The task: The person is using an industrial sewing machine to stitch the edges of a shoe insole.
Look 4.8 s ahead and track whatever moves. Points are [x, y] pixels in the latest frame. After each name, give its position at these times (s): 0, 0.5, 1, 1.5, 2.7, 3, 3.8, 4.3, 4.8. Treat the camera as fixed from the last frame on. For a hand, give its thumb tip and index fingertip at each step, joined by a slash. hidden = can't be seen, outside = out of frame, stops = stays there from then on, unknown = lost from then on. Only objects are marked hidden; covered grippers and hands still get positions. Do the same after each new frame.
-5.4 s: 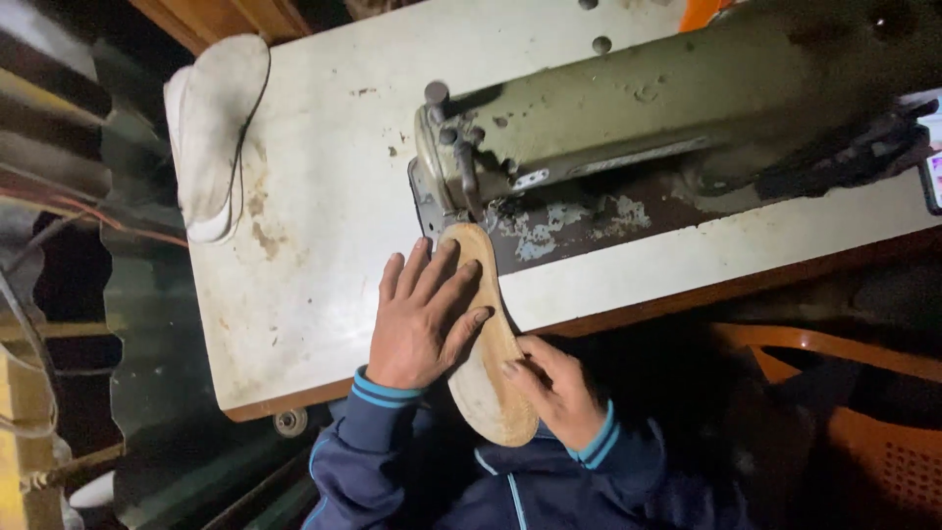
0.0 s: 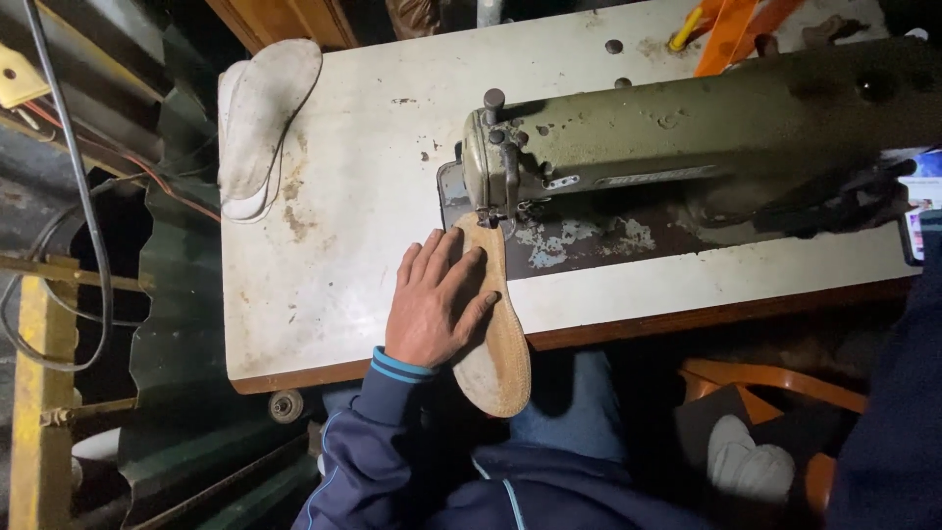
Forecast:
tan and grey shoe insole: [490, 317] [491, 313] [491, 310] [492, 302] [490, 270] [491, 265] [491, 253] [492, 251] [487, 239]
left hand: [494, 296]/[479, 249] [477, 284]/[476, 250] [474, 285]/[474, 251] [473, 286]/[472, 252] [514, 383]/[493, 300] [513, 379]/[498, 303] [521, 355]/[508, 306] [512, 349]/[496, 294] [497, 325]/[479, 274]

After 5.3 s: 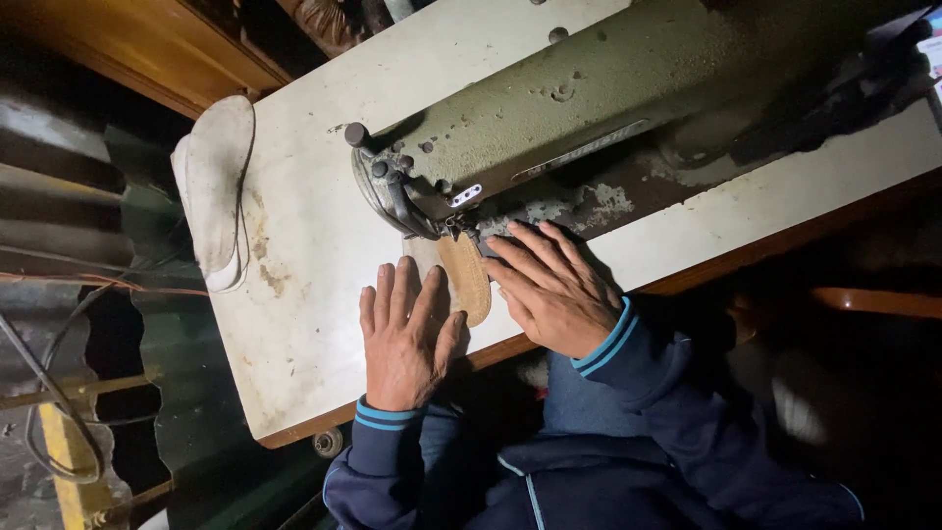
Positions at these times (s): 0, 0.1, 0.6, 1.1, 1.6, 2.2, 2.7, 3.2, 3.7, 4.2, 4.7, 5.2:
tan and grey shoe insole: [436, 238] [434, 235] [433, 222] [427, 204] [426, 188] [416, 179] [402, 182] [372, 207] [373, 274] [407, 296] [427, 305] [436, 307]
left hand: [461, 317]/[435, 271] [461, 315]/[433, 268] [458, 304]/[422, 248] [452, 293]/[417, 233] [445, 283]/[417, 222] [438, 268]/[409, 211] [423, 264]/[398, 240] [426, 275]/[401, 245] [454, 311]/[429, 282] [472, 322]/[445, 290] [436, 378]/[400, 348] [449, 405]/[414, 371]
right hand: [506, 286]/[482, 261] [505, 287]/[484, 263] [504, 284]/[479, 255] [488, 280]/[473, 247] [484, 276]/[471, 243] [483, 278]/[469, 239] [488, 278]/[475, 238] [484, 277]/[471, 243] stops

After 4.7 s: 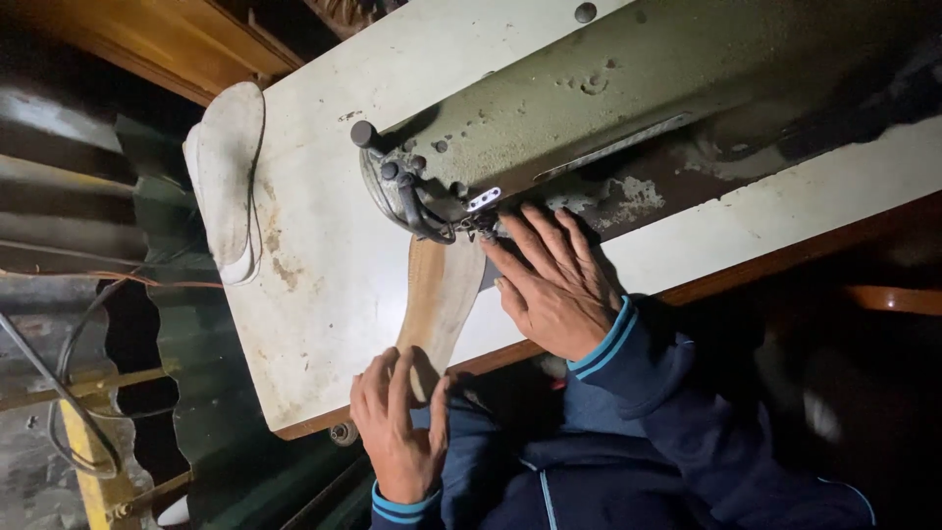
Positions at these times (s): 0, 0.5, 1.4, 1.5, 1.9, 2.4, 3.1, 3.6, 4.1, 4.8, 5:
tan and grey shoe insole: [439, 305] [447, 307] [443, 292] [444, 291] [447, 284] [450, 275] [446, 261] [446, 254] [442, 240] [432, 220] [432, 216]
left hand: [447, 380]/[410, 350] [460, 408]/[425, 373] [441, 400]/[425, 370] [442, 399]/[426, 370] [459, 389]/[442, 365] [469, 379]/[457, 357] [480, 365]/[467, 344] [486, 348]/[463, 324] [479, 330]/[453, 299] [475, 316]/[450, 284] [473, 309]/[449, 278]

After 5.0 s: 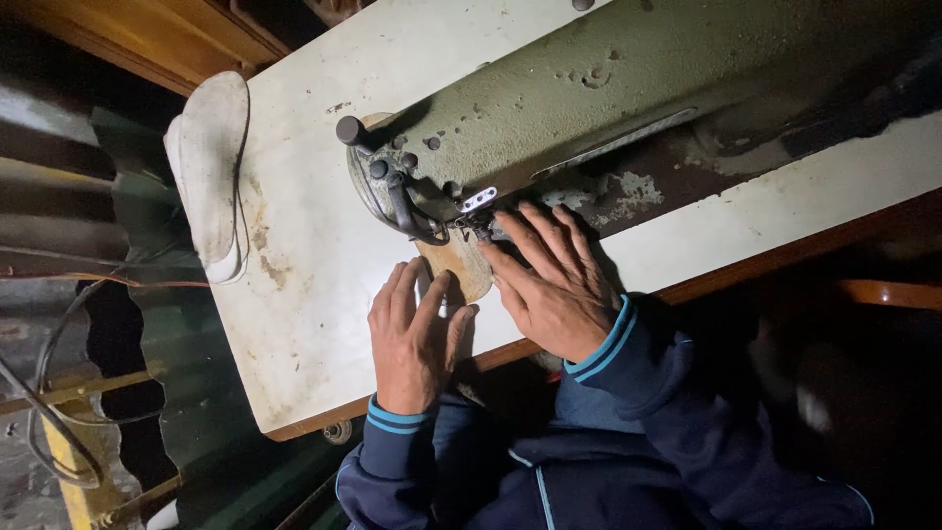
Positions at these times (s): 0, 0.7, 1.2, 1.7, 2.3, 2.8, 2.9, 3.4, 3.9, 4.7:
tan and grey shoe insole: [427, 213] [420, 191] [409, 174] [393, 174] [372, 192] [372, 256] [374, 271] [399, 291] [432, 309] [479, 312]
left hand: [469, 309]/[445, 277] [456, 287]/[434, 244] [423, 233]/[416, 203] [422, 229]/[407, 195] [420, 239]/[399, 212] [421, 277]/[400, 252] [428, 290]/[405, 262] [435, 320]/[402, 291] [457, 356]/[424, 323] [532, 418]/[494, 346]

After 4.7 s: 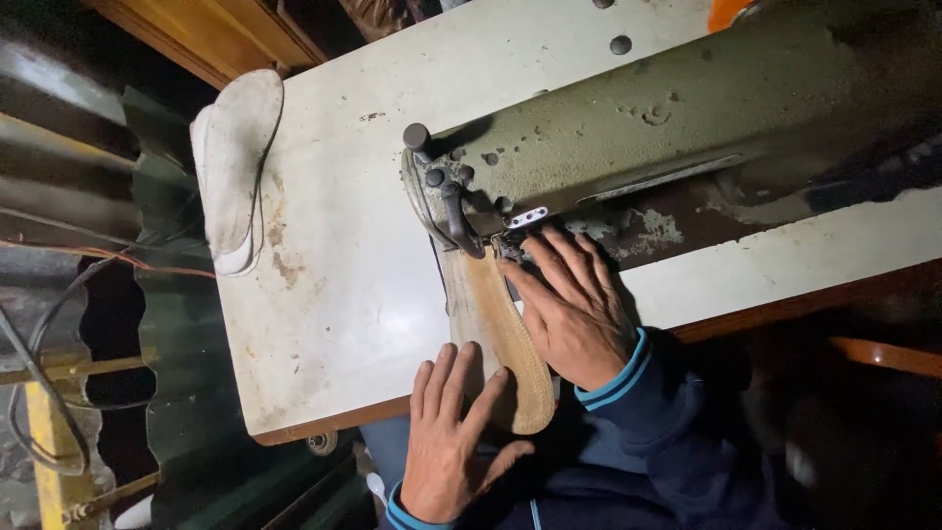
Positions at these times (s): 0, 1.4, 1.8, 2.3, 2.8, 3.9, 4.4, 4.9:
tan and grey shoe insole: [493, 331] [491, 307] [486, 299] [483, 289] [479, 277] [470, 263] [469, 247] [467, 232]
left hand: [535, 445]/[505, 367] [525, 408]/[504, 356] [518, 399]/[497, 347] [515, 392]/[489, 337] [510, 382]/[485, 325] [501, 370]/[464, 301] [499, 347]/[457, 282] [497, 337]/[451, 266]

